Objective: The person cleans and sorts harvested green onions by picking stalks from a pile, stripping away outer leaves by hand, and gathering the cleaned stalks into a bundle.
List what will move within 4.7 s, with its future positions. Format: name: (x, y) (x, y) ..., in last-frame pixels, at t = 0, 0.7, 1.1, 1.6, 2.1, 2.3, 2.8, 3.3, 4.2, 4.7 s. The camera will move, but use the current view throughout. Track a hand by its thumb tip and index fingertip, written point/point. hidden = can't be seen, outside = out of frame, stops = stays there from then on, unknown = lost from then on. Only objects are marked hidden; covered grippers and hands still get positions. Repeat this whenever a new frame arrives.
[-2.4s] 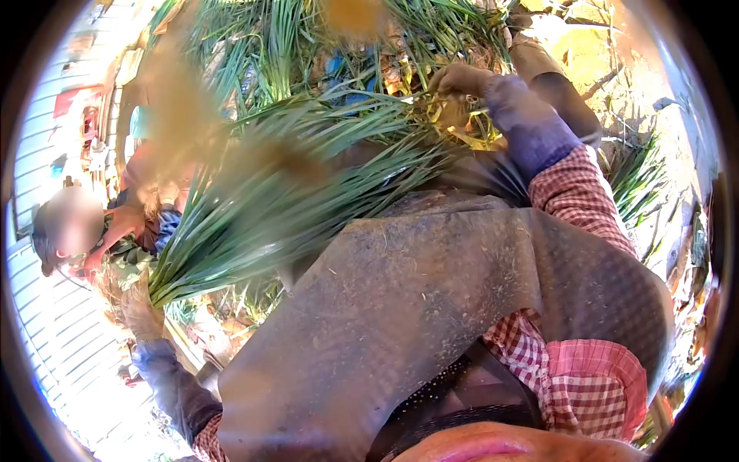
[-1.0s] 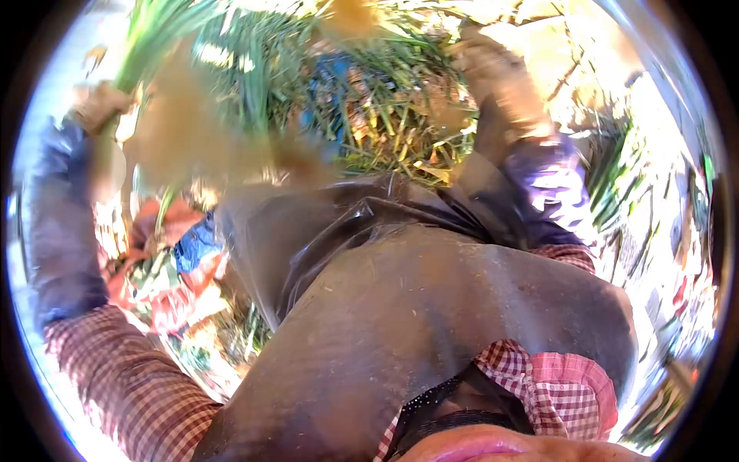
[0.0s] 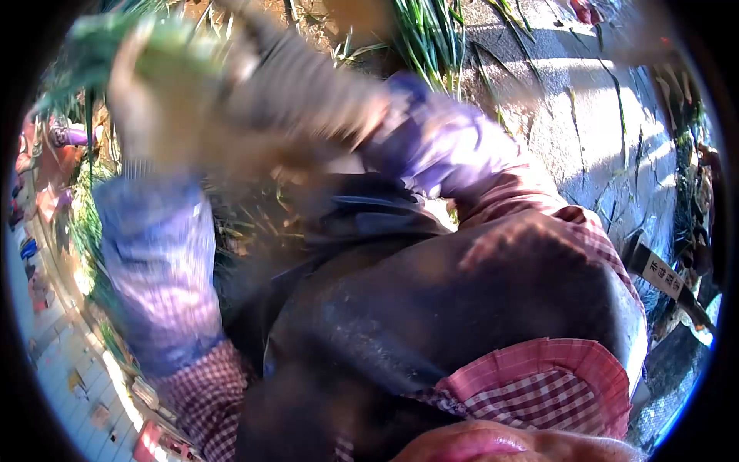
large bundle of green onions: (133, 49) (432, 39) (372, 6) (339, 21) stops
small bunch of green onions with roots: hidden hidden hidden (173, 220) (191, 203) (190, 232) (200, 254) (194, 258) (188, 256) (192, 250)
left hand: (153, 33)/(183, 23) (225, 217)/(232, 199) (253, 264)/(251, 250) (235, 274)/(236, 263) (218, 273)/(215, 264) (224, 266)/(220, 260) (222, 266)/(225, 254) (221, 270)/(225, 259) (226, 278)/(228, 265) (221, 276)/(222, 266)
right hand: (264, 119)/(270, 43) (434, 99)/(445, 83) (389, 65)/(389, 40) (191, 222)/(188, 220) (215, 195)/(209, 200) (213, 218)/(206, 222) (222, 261)/(223, 257) (199, 243)/(201, 246) (181, 253)/(180, 249) (210, 247)/(213, 247)

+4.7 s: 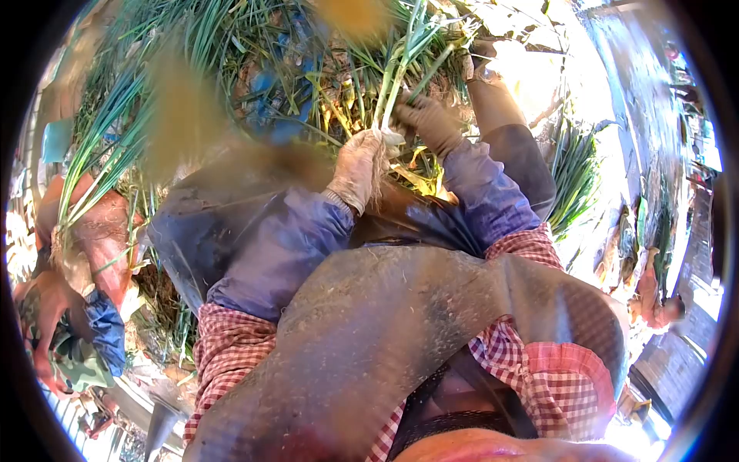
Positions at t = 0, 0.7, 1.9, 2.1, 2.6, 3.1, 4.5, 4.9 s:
small bunch of green onions with roots: (393, 79) (392, 82) (368, 86) (388, 85) (373, 88) (386, 89) (308, 77) (329, 89)
left hand: (379, 134)/(391, 132) (393, 142)/(394, 134) (378, 136)/(388, 136) (392, 141)/(393, 138) (372, 134)/(378, 134) (385, 143)/(391, 140) (360, 121)/(369, 114) (368, 122)/(381, 119)
right hand: (398, 104)/(391, 105) (405, 83)/(404, 66) (486, 82)/(478, 65) (418, 108)/(417, 82) (397, 147)/(398, 143) (383, 134)/(382, 137) (404, 83)/(414, 81) (374, 100)/(377, 120)

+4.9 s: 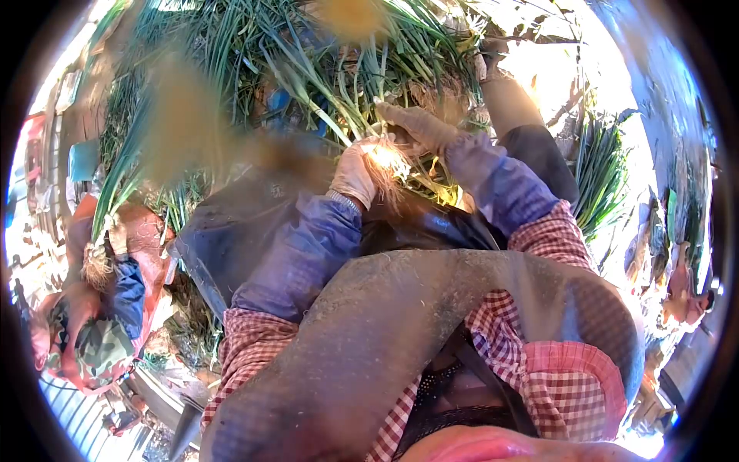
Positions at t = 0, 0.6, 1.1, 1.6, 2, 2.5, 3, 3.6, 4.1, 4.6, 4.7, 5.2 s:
small bunch of green onions with roots: (335, 106) (349, 106) (348, 107) (333, 106) (334, 97) (313, 90) (330, 93) (351, 103) (339, 99) (349, 106) (352, 105) (345, 97)
left hand: (376, 136)/(389, 131) (382, 142)/(385, 136) (393, 147)/(397, 146) (375, 135)/(382, 133) (370, 134)/(370, 130) (364, 126)/(364, 110) (379, 130)/(380, 122) (393, 145)/(389, 134) (371, 135)/(375, 127) (383, 145)/(388, 139) (380, 141)/(386, 136) (370, 135)/(379, 127)
right hand: (379, 113)/(385, 132) (389, 73)/(376, 71) (374, 82)/(368, 85) (449, 83)/(444, 77) (398, 166)/(397, 150) (385, 59)/(380, 44) (421, 82)/(416, 85) (402, 68)/(398, 72) (462, 144)/(457, 137) (388, 68)/(388, 68) (393, 75)/(393, 73) (445, 92)/(446, 81)

